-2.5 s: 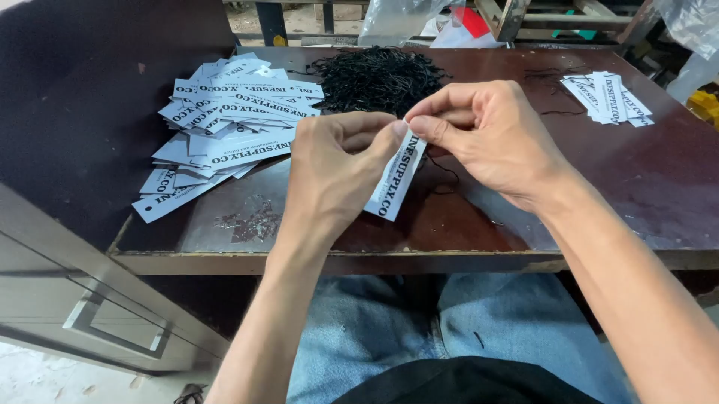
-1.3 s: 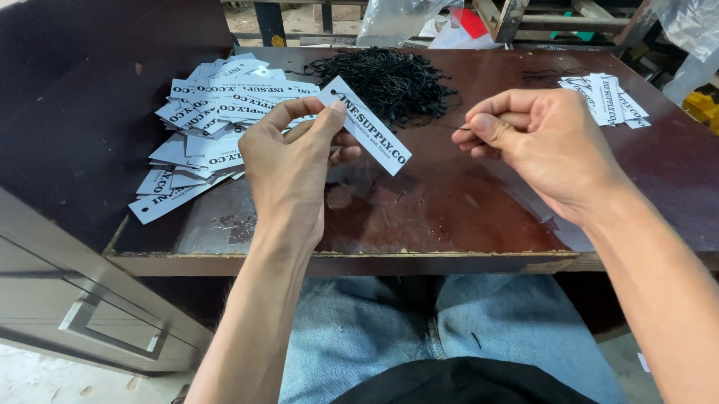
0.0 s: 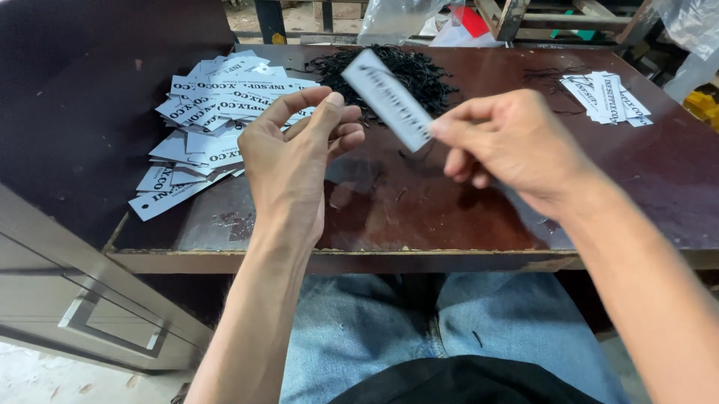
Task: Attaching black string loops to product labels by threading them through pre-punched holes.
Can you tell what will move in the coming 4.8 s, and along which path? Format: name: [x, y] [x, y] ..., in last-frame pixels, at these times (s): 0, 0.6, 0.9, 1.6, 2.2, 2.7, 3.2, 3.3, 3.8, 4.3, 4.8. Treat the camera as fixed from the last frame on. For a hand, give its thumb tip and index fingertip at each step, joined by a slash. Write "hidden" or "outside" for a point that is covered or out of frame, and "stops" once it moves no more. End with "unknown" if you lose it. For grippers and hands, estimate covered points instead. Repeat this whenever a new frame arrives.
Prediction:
white printed product label: [389, 101] [591, 91] [589, 93] [584, 98] stops
black string loop: [395, 121] [591, 90] [592, 91] [595, 96] stops
black string loop: hidden hidden hidden [377, 123] [393, 122] [405, 122] [408, 127] [414, 126] [437, 136] [432, 130] [405, 124]
left hand: [339, 94]/[336, 92] [342, 97]/[342, 101] [343, 101]/[346, 108] [346, 109]/[352, 114] [351, 112]/[358, 118] [381, 112]/[391, 126] [402, 124]/[412, 128] [405, 127]/[420, 131] [443, 174]/[459, 183] [434, 183]/[460, 182] [362, 171]/[381, 171]
right hand: [433, 135]/[426, 139] [624, 92]/[625, 101] [549, 97]/[547, 103] [384, 119]/[383, 130] [403, 114]/[402, 131] [412, 103]/[409, 116] [416, 109]/[415, 112] [414, 102]/[408, 122] [414, 86]/[418, 80] [407, 86]/[419, 78] [420, 62]/[435, 47]

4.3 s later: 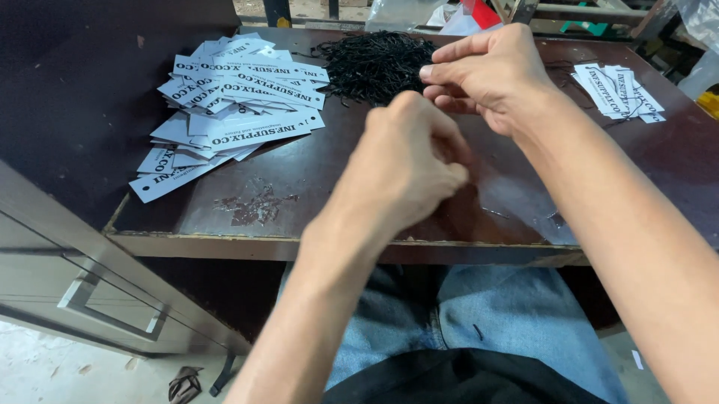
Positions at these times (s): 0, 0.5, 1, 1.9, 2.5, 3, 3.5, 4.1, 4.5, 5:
white printed product label: [258, 128] [258, 128] [258, 128] [265, 125] [301, 97] [383, 102] [398, 105] [405, 103] [407, 100] [404, 96]
black string loop: [443, 119] [415, 112] [408, 140] [409, 156] [413, 144] [412, 119] [424, 110] [433, 111] stops
left hand: [444, 173]/[471, 173] [371, 159]/[390, 159] [377, 145]/[398, 155] [301, 130]/[291, 117] [317, 99]/[311, 73] [397, 96]/[365, 121] [422, 94]/[422, 111] [430, 97]/[434, 89] [429, 96]/[426, 79] [421, 91]/[423, 84]
right hand: [418, 73]/[431, 65] [432, 48]/[448, 34] [426, 82]/[437, 96] [407, 93]/[411, 113] [433, 65]/[431, 78] [411, 105]/[406, 96] [423, 88]/[414, 90] [435, 91]/[428, 77] [425, 95]/[409, 88] [418, 95]/[411, 108]

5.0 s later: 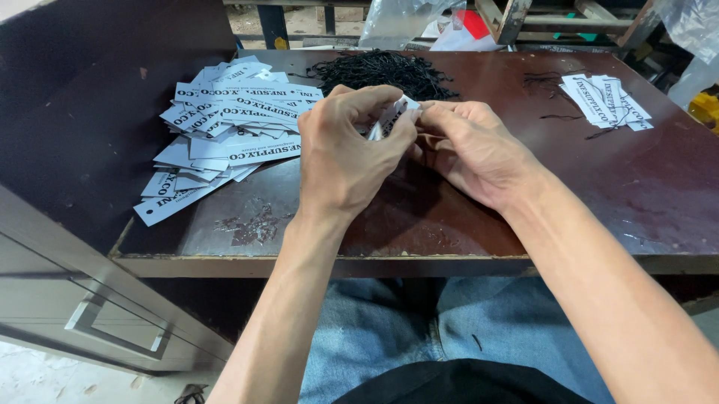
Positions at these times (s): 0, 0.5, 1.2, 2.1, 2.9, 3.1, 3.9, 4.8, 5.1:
white printed product label: [391, 120] [391, 123] [382, 161] [377, 147] [357, 109] [355, 104] [375, 109] [379, 112] [486, 61]
black string loop: [420, 132] [420, 134] [424, 140] [399, 115] [440, 117] [428, 126] [369, 154] [368, 147] [486, 77]
left hand: [409, 113]/[410, 106] [414, 116]/[413, 107] [411, 107]/[397, 101] [378, 101]/[379, 95] [321, 82]/[320, 93] [318, 82]/[314, 92] [341, 82]/[340, 89] [336, 84]/[349, 92] [332, 83]/[346, 95]
right hand: [408, 114]/[401, 127] [409, 116]/[394, 118] [404, 109]/[395, 122] [413, 100]/[409, 95] [484, 122]/[484, 127] [473, 137]/[471, 144] [422, 133]/[412, 146] [418, 142]/[415, 149] [514, 110]/[505, 109]

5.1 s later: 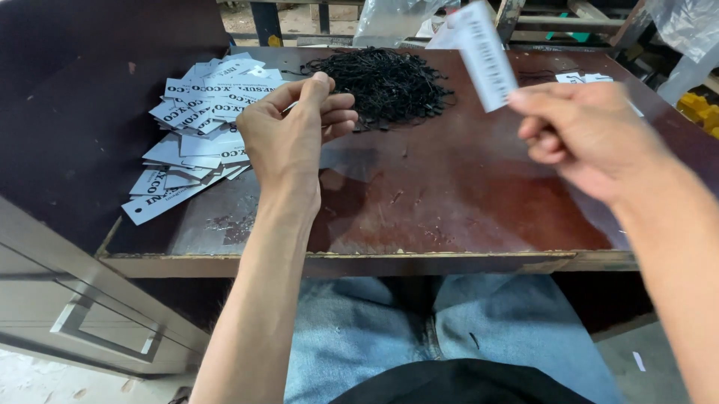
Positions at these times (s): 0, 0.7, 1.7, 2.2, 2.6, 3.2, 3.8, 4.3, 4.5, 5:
white printed product label: [483, 56] [594, 98] [591, 92] stops
black string loop: [483, 73] [589, 102] hidden hidden hidden hidden hidden hidden hidden hidden
black string loop: hidden hidden [373, 126] [380, 127] [386, 119] [377, 121] [386, 123] [402, 112] stops
left hand: [328, 77]/[342, 89] [335, 85]/[348, 97] [330, 89]/[344, 93] [329, 85]/[345, 92] [339, 86]/[354, 97] [372, 102]/[381, 104] [376, 121]/[381, 103] [407, 136]/[401, 120] [404, 139]/[403, 125] [392, 144]/[389, 129]
right hand: [511, 107]/[502, 106] [596, 86]/[601, 115] [387, 129]/[379, 123] [396, 131]/[389, 128] [397, 118]/[395, 116] [382, 126]/[377, 118] [386, 105]/[376, 115] [390, 92]/[386, 99] [387, 79]/[387, 89] [394, 69]/[393, 81]

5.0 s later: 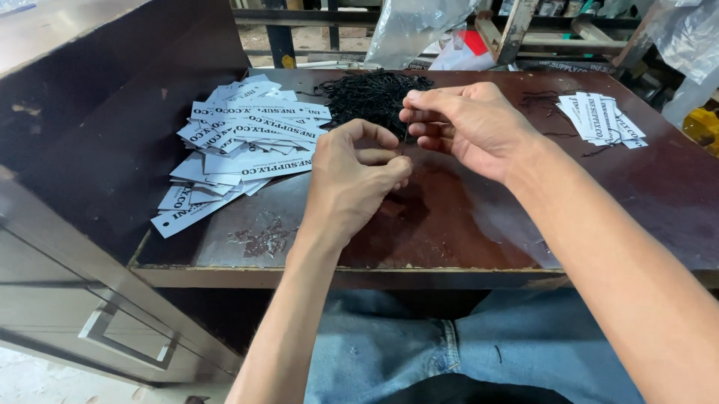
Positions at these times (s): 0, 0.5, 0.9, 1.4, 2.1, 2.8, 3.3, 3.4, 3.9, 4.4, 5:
white printed product label: [264, 165] [264, 165] [264, 165] [264, 165] [264, 165] [264, 165] [269, 162] [274, 156] [346, 134] [388, 162] [391, 167]
black string loop: [407, 135] [412, 128] [431, 130] [443, 136] [431, 164] [432, 165] [432, 165] [431, 165] [428, 165] stops
left hand: [402, 166]/[400, 151] [403, 172]/[414, 159] [412, 181]/[428, 172] [420, 196]/[441, 191] [344, 148]/[351, 132] [314, 165]/[314, 150] [318, 164]/[316, 149] [322, 163]/[317, 141] [361, 98]/[357, 90] [391, 126]/[382, 108] [392, 133]/[390, 115]
right hand: [405, 95]/[403, 106] [417, 79]/[415, 86] [435, 61]/[433, 70] [441, 53]/[438, 61] [419, 108]/[418, 118] [426, 111]/[423, 115] [424, 112]/[421, 115] [423, 113]/[421, 116] [411, 124]/[412, 130] [398, 131]/[396, 122] [389, 130]/[389, 128]

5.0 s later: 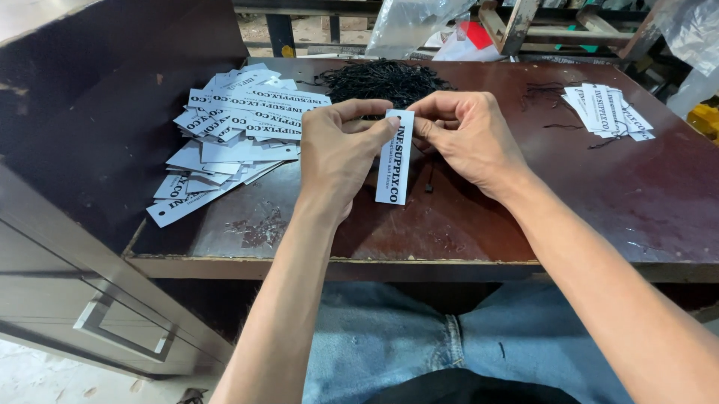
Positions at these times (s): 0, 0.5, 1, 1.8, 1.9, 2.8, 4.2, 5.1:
white printed product label: [394, 157] [395, 157] [404, 164] [410, 159] [409, 152] [354, 90] hidden [591, 97]
black string loop: [429, 160] [427, 162] [408, 145] [410, 146] [407, 138] [391, 97] hidden [591, 98]
left hand: [394, 124]/[393, 106] [392, 124]/[392, 109] [406, 124]/[402, 114] [396, 125]/[391, 114] [391, 117]/[386, 109] [321, 93]/[314, 95] [365, 102]/[368, 106] [312, 117]/[300, 108]
right hand: [392, 121]/[391, 119] [401, 126]/[386, 125] [400, 117]/[395, 132] [411, 118]/[399, 123] [413, 116]/[400, 120] [477, 101]/[466, 101] [553, 81]/[560, 96] [411, 110]/[409, 113]

